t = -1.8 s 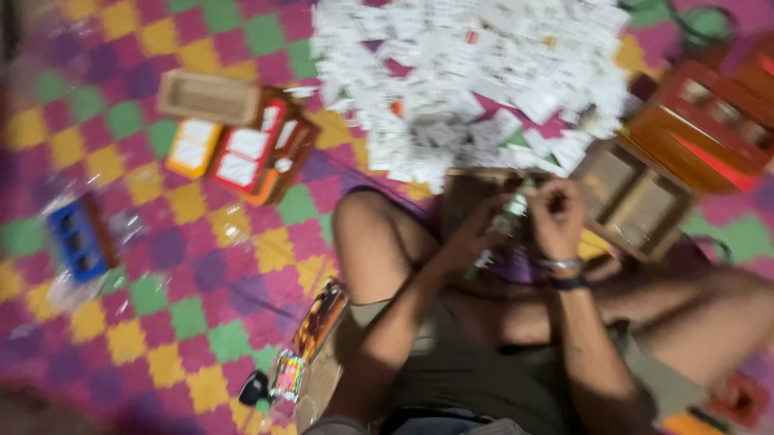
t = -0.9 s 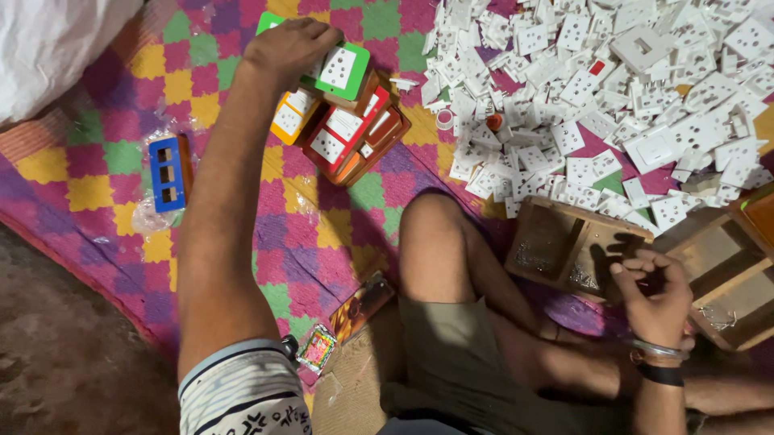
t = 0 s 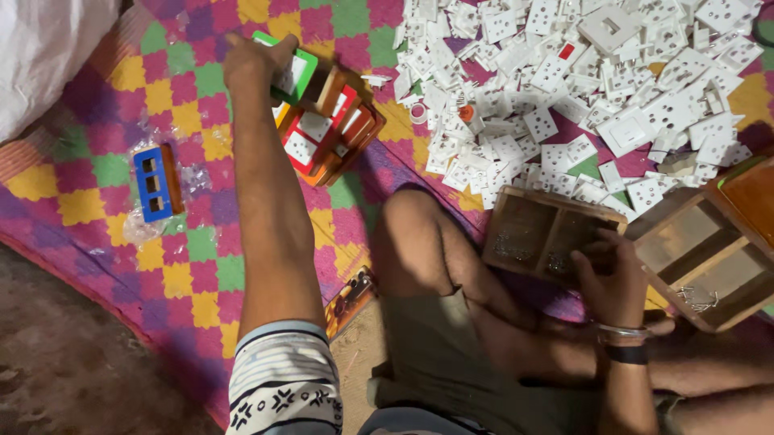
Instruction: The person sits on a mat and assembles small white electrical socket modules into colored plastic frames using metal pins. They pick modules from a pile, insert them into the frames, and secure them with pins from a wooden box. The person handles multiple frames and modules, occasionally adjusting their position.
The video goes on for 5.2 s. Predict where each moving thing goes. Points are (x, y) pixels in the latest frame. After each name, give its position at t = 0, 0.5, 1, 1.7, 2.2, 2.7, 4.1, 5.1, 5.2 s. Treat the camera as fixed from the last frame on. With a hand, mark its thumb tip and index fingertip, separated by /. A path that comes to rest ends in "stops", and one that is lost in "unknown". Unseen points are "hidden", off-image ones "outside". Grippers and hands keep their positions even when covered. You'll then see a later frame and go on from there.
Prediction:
green frame with white sockets: (283, 68) (286, 77) (283, 79) (287, 83) (295, 90) (296, 81) stops
red-brown three-slot frame: hidden hidden hidden hidden outside outside (271, 139) (268, 129) (266, 133)
wooden switchboard box: hidden hidden hidden hidden outside outside (286, 146) (281, 134) (278, 137)
left hand: (293, 42)/(227, 42) (301, 50)/(258, 64) (293, 52)/(251, 68) (295, 60)/(247, 73) (309, 81)/(266, 90) unknown
right hand: (576, 255)/(600, 232) (549, 260)/(564, 233) (549, 263)/(563, 237) (551, 267)/(564, 238) (584, 276)/(597, 248) outside (523, 310)/(535, 275) (512, 313)/(516, 285) (512, 314)/(515, 288)

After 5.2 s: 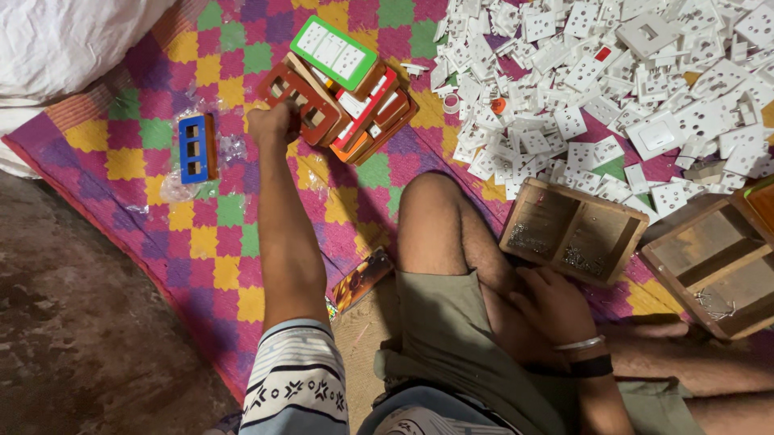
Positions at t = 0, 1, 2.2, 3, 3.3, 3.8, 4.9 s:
red-brown three-slot frame: (298, 103) (300, 135) (522, 161) (573, 197) (549, 197) (569, 212) (552, 196)
white socket module: hidden hidden hidden (536, 208) (515, 209) (530, 223) (519, 210)
left hand: (293, 101)/(282, 114) (299, 141)/(297, 133) (466, 151)/(503, 143) (513, 186)/(552, 179) (519, 205)/(534, 177) (530, 215)/(551, 195) (516, 194)/(536, 185)
right hand: (514, 296)/(519, 272) (515, 292)/(521, 266) (646, 149)/(653, 144) (519, 227)/(536, 210) (548, 249)/(561, 235) (575, 256)/(579, 252) (581, 283)/(581, 274)

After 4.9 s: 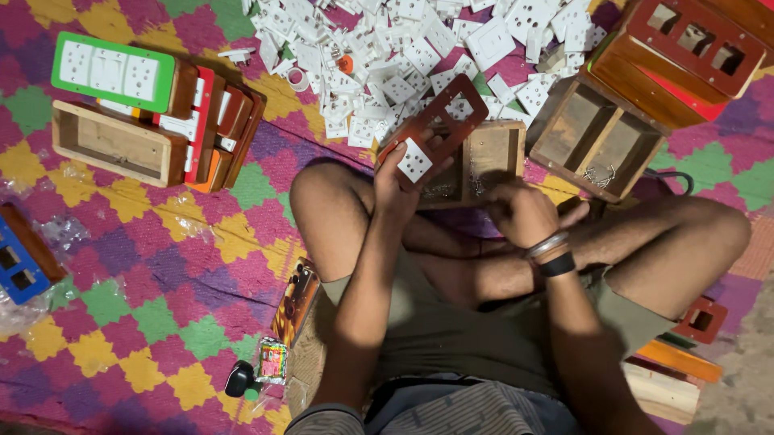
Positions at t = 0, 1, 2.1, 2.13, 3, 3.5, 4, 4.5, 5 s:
red-brown three-slot frame: (435, 133) (441, 137) (457, 150) (456, 150) (446, 147) (418, 124) (413, 117) stops
white socket module: (412, 160) (419, 164) (433, 166) (432, 166) (424, 166) (408, 160) (408, 152) (415, 154) (415, 154)
left hand: (402, 146)/(417, 128) (410, 146)/(422, 130) (452, 167)/(446, 137) (450, 166)/(445, 137) (444, 166)/(431, 136) (437, 158)/(406, 127) (437, 149)/(404, 120) stops
right hand: (493, 202)/(490, 194) (487, 178)/(487, 177) (461, 179)/(460, 181) (462, 178)/(461, 180) (466, 166)/(463, 170) (460, 162)/(458, 165) stops

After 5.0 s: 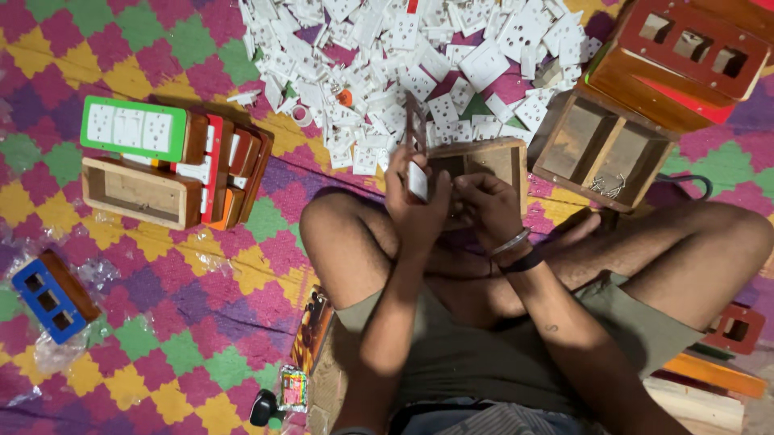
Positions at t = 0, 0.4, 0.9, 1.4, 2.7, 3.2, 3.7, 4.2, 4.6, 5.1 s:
red-brown three-slot frame: (415, 145) (412, 145) (415, 150) (412, 150) (420, 155) (438, 163) (443, 167) (443, 170) (444, 171) (435, 169)
white socket module: (417, 180) (414, 179) (417, 182) (415, 183) (414, 190) (423, 194) (423, 199) (418, 198) stops
left hand: (441, 173)/(403, 148) (441, 173)/(403, 147) (440, 173)/(403, 145) (440, 175)/(400, 144) (437, 186)/(399, 154) (446, 193)/(422, 158) (442, 190)/(426, 168) (441, 193)/(427, 167) (438, 188)/(426, 168) (436, 189)/(419, 168)
right hand: (464, 183)/(461, 187) (462, 186)/(459, 188) (461, 183)/(458, 185) (460, 182)/(458, 184) (465, 184)/(459, 177) (461, 189)/(453, 184) (454, 190)/(451, 184) stops

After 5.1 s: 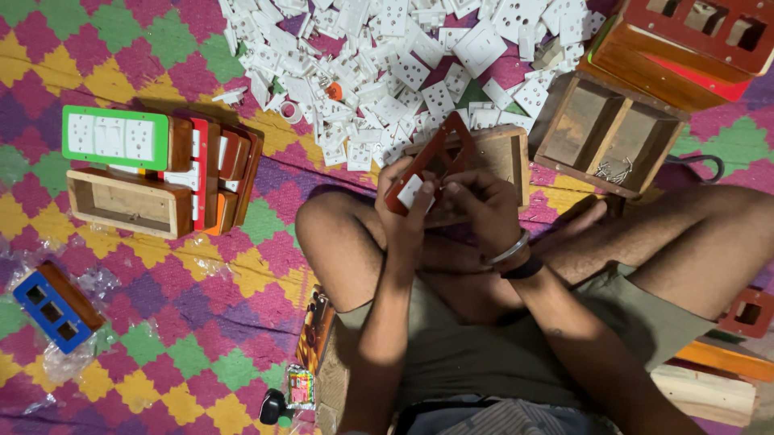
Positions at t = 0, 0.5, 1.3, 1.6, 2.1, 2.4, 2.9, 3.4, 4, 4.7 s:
red-brown three-slot frame: (431, 163) (424, 151) (444, 168) (437, 162) (429, 159) (442, 162) (456, 165) (431, 160) (418, 159) (419, 161)
white socket module: (411, 191) (417, 188) (430, 197) (417, 196) (413, 194) (413, 193) (427, 194) (410, 194) (400, 186) (401, 186)
left hand: (433, 184)/(414, 163) (434, 179)/(407, 154) (445, 189)/(433, 167) (437, 183)/(422, 165) (432, 186)/(415, 165) (386, 177)/(410, 155) (401, 176)/(422, 156) (384, 182)/(398, 158) (374, 172)/(389, 155) (379, 171)/(391, 155)
right hand: (451, 189)/(445, 185) (455, 184)/(450, 182) (462, 180)/(454, 177) (453, 186)/(449, 180) (462, 182)/(458, 176) (462, 200)/(459, 189) (445, 215)/(443, 208) (449, 198)/(461, 198) (489, 189)/(485, 180) (504, 199)/(497, 184)

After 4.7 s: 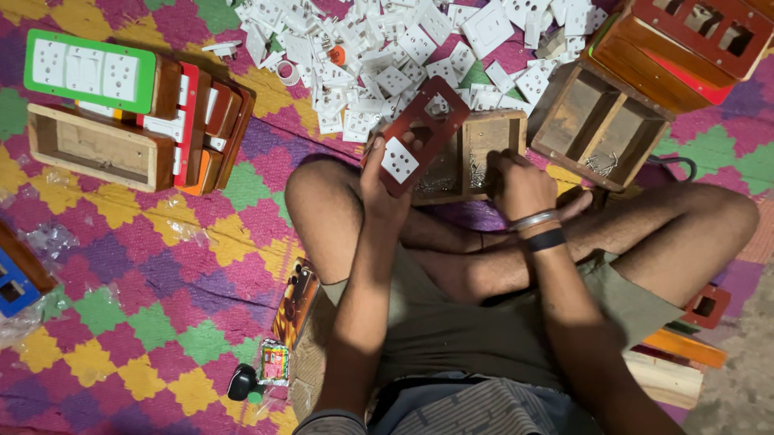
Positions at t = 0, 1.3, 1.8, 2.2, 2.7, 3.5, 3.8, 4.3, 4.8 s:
red-brown three-slot frame: (418, 135) (476, 151) (481, 154) (478, 154) (477, 147) (445, 130) (505, 130) (513, 110) (404, 73)
white socket module: (398, 160) (442, 172) (447, 183) (446, 178) (450, 166) (420, 157) (470, 150) (469, 141) (387, 115)
left hand: (377, 141)/(390, 127) (430, 159)/(454, 135) (440, 168)/(462, 143) (436, 171)/(459, 142) (443, 170)/(463, 143) (406, 153)/(425, 124) (445, 171)/(447, 130) (446, 160)/(455, 135) (379, 128)/(378, 115)
right hand: (495, 183)/(490, 168) (451, 176)/(449, 167) (455, 172)/(454, 166) (458, 171)/(460, 164) (458, 169)/(462, 165) (481, 149)/(479, 166) (523, 126)/(507, 139) (523, 103)/(504, 121) (438, 195)/(428, 184)

